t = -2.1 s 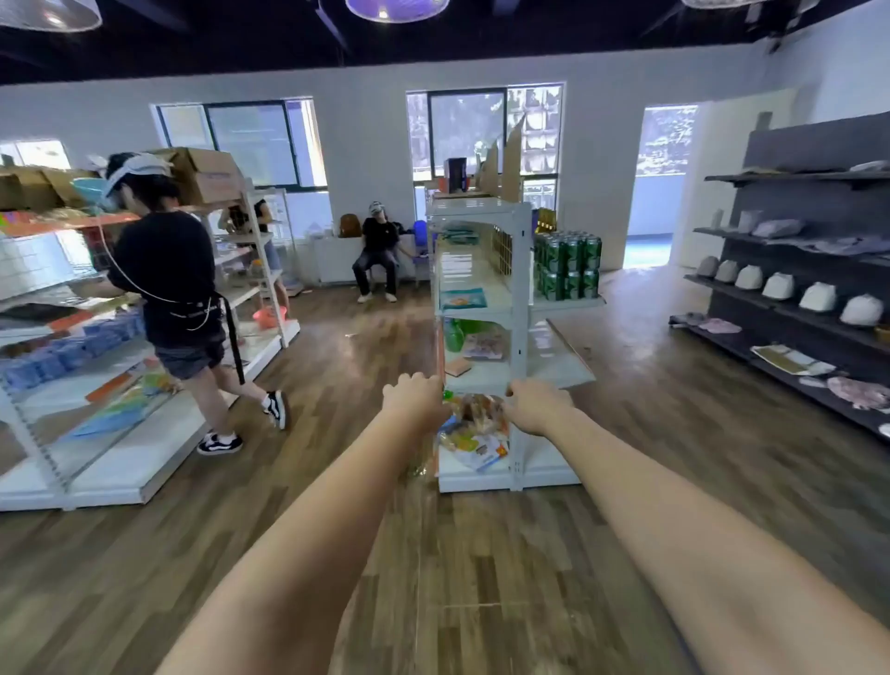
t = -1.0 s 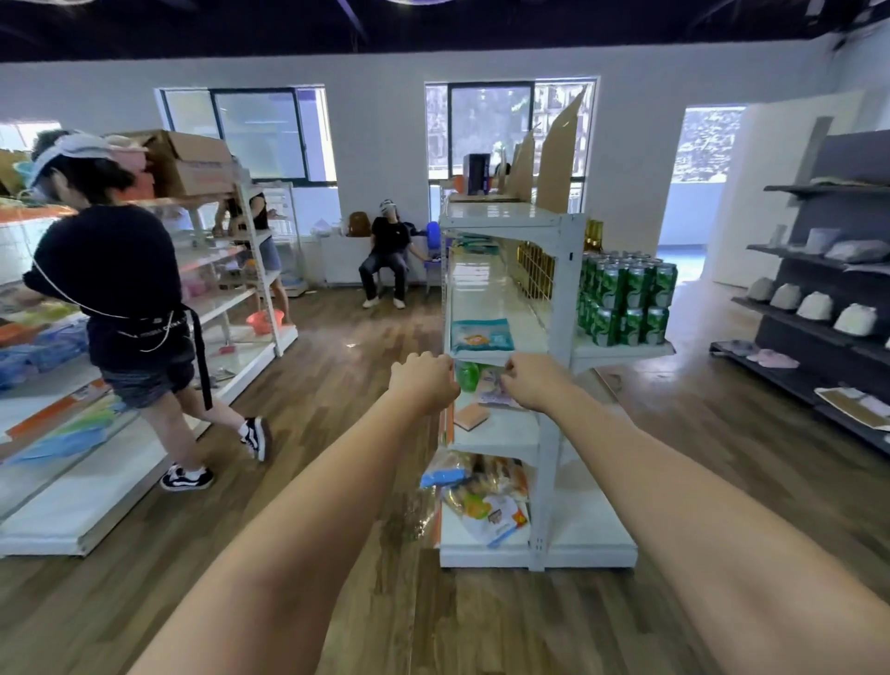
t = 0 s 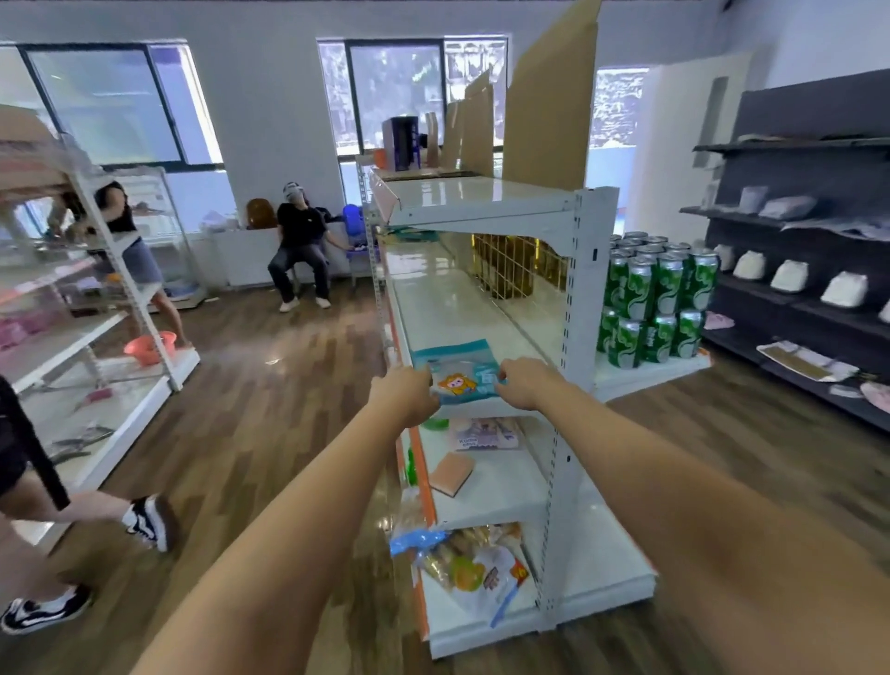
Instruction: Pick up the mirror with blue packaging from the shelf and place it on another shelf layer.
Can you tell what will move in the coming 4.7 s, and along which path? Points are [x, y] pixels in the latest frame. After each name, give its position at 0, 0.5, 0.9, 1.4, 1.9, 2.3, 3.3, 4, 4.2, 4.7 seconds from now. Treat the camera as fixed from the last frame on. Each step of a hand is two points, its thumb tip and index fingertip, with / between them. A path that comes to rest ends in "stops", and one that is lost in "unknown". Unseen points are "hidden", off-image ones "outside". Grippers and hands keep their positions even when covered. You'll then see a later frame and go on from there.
mirror in teal cartoon packaging: [458, 373] [458, 373] [458, 373] [458, 373] [461, 368] [457, 328] [350, 328] [388, 293] [406, 289] [433, 302]
left hand: [438, 393]/[426, 377] [425, 351]/[416, 343] [426, 370]/[419, 365] [430, 382]/[420, 379] [428, 384]/[418, 383] [408, 359]/[399, 358] [295, 360]/[290, 350] [350, 316]/[352, 306] [370, 303]/[374, 295] [402, 308]/[413, 300]
right hand: [495, 382]/[501, 372] [480, 340]/[484, 336] [494, 364]/[498, 357] [484, 364]/[499, 363] [481, 365]/[487, 372] [478, 324]/[485, 327] [371, 328]/[376, 334] [410, 298]/[416, 302] [427, 295]/[436, 300] [456, 314]/[463, 322]

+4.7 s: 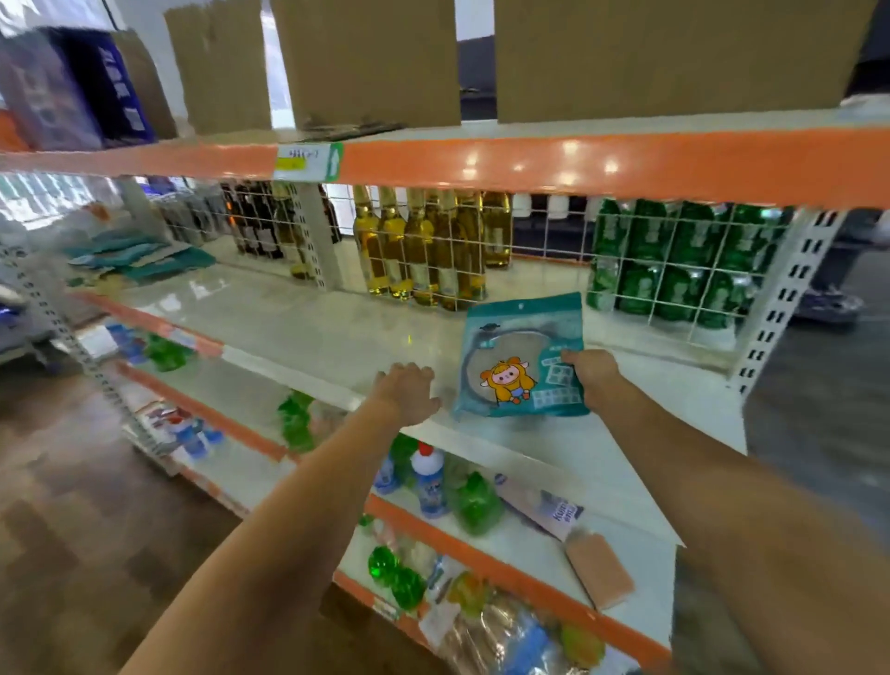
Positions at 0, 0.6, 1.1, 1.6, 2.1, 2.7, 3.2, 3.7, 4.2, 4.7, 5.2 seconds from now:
mirror in teal cartoon packaging: [523, 356] [661, 361] [737, 380] [738, 390] [681, 398] [648, 422] [657, 439] [660, 441] [651, 438] [644, 436] [623, 429]
left hand: [439, 394]/[427, 370] [562, 378]/[555, 352] [626, 385]/[618, 360] [632, 379]/[626, 364] [611, 389]/[611, 393] [594, 401]/[599, 397] [595, 420]/[595, 416] [589, 426]/[586, 420] [584, 422]/[583, 417] [575, 418]/[575, 418] [560, 416]/[560, 414]
right hand: [555, 358]/[559, 364] [704, 363]/[710, 374] [787, 385]/[789, 401] [790, 404]/[791, 419] [728, 414]/[733, 427] [754, 424]/[748, 438] [758, 432]/[748, 439] [748, 430]/[741, 436] [724, 432]/[726, 440] [711, 433]/[714, 441] [689, 429]/[694, 437]

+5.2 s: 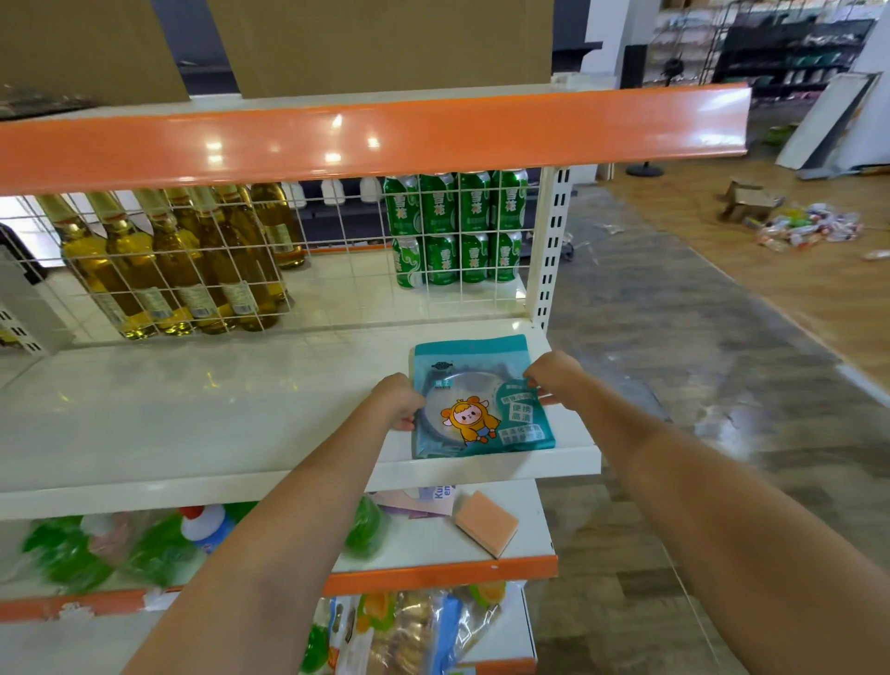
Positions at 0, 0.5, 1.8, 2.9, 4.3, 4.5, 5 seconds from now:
mirror in teal cartoon packaging: [480, 397] [478, 397] [456, 397] stops
left hand: [419, 406]/[419, 404] [417, 402]/[409, 398] [84, 501]/[68, 485] outside outside outside outside
right hand: [525, 375]/[530, 380] [527, 372]/[531, 376] [163, 451]/[157, 431] outside outside outside outside

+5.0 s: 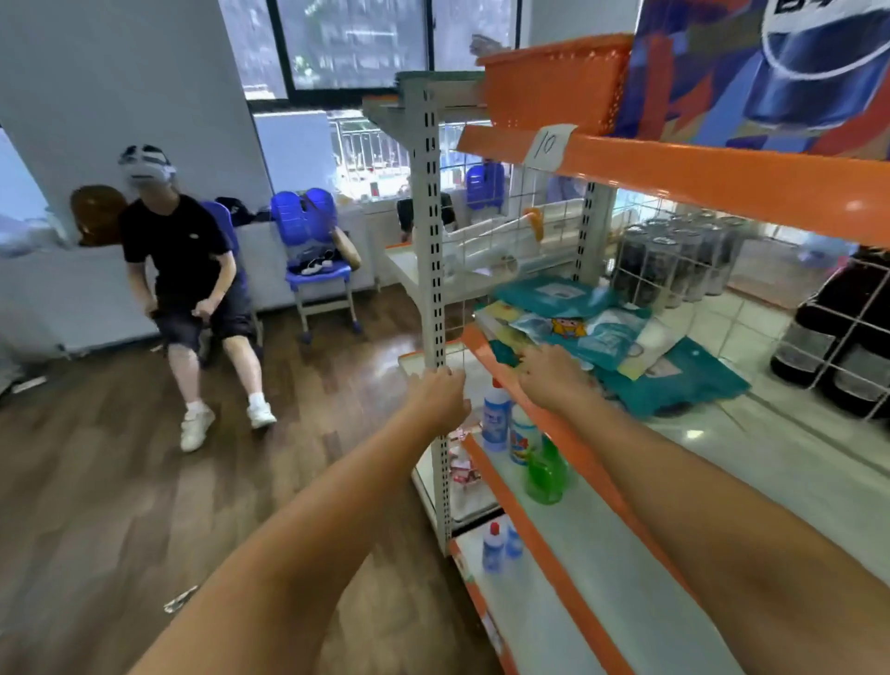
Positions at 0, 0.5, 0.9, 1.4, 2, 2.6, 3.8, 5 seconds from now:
mirror in teal cartoon packaging: [553, 296] [553, 296] [553, 296] [558, 298] [557, 298] [563, 297] [668, 395] outside
left hand: [467, 396]/[459, 377] [484, 331]/[481, 314] [507, 299]/[505, 287] [525, 290]/[525, 281] [522, 298]/[525, 291] [529, 289]/[529, 289] [641, 356]/[668, 341] outside
right hand: [518, 362]/[521, 358] [540, 312]/[536, 305] [582, 294]/[585, 288] [597, 304]/[612, 302] [587, 300]/[599, 310] [585, 295]/[591, 300] [705, 431]/[696, 429] unknown

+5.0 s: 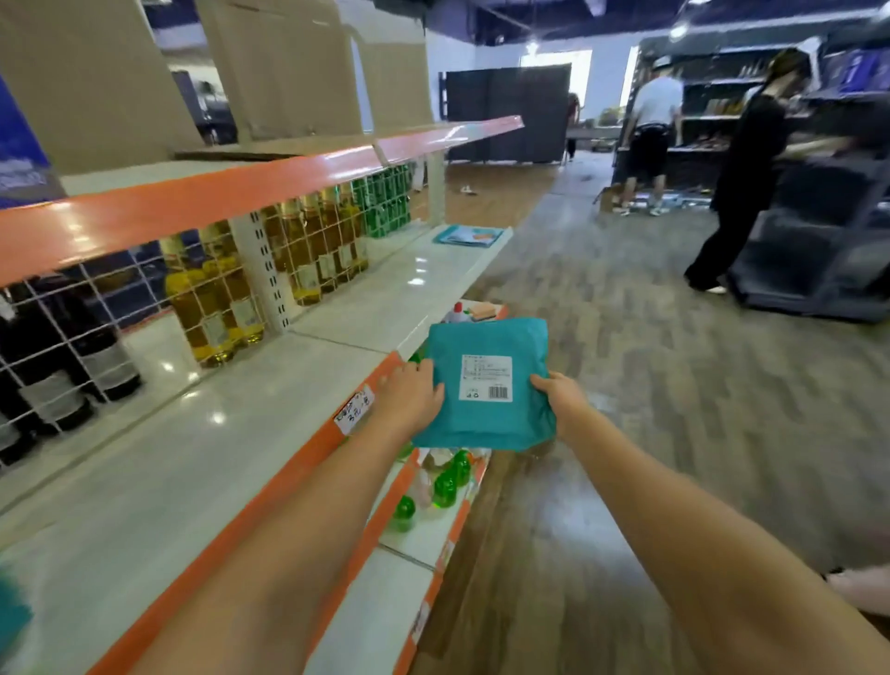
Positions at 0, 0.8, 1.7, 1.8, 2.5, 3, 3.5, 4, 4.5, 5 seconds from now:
mirror in teal cartoon packaging: [485, 383] [571, 335] [621, 299] [621, 296] [596, 270] [572, 239] [547, 252] [543, 241] stops
left hand: [440, 378]/[427, 366] [525, 314]/[516, 308] [581, 285]/[572, 282] [583, 281]/[574, 279] [565, 259]/[557, 259] [548, 238]/[540, 240] [523, 248]/[512, 251] [523, 230]/[523, 238] [531, 230]/[534, 231] [532, 229]/[529, 234]
right hand: [526, 381]/[524, 379] [606, 339]/[607, 340] [649, 302]/[645, 301] [647, 299]/[645, 300] [617, 271]/[616, 274] [590, 237]/[588, 238] [562, 249]/[559, 251] [559, 239]/[555, 240] stops

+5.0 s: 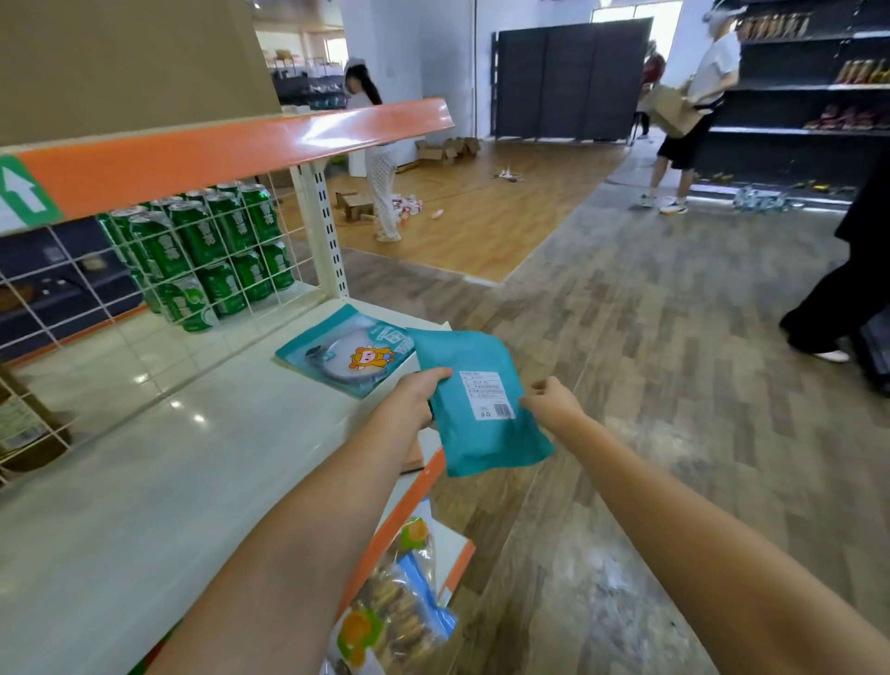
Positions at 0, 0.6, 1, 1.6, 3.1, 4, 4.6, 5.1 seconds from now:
mirror in teal cartoon packaging: [480, 401] [483, 386] [501, 395] [521, 370] [317, 369] [252, 422] [270, 420] [274, 418]
left hand: [456, 376]/[455, 378] [483, 383]/[484, 376] [503, 359]/[494, 369] [490, 394]/[481, 387] [280, 379]/[279, 397] [204, 442]/[202, 456] [227, 448]/[219, 455] [226, 448]/[214, 459]
right hand: [519, 399]/[534, 388] [519, 426]/[517, 406] [543, 405]/[539, 404] [556, 401]/[555, 397] [396, 327]/[395, 331] [319, 344]/[317, 347] [318, 342]/[322, 352] [338, 349]/[337, 356]

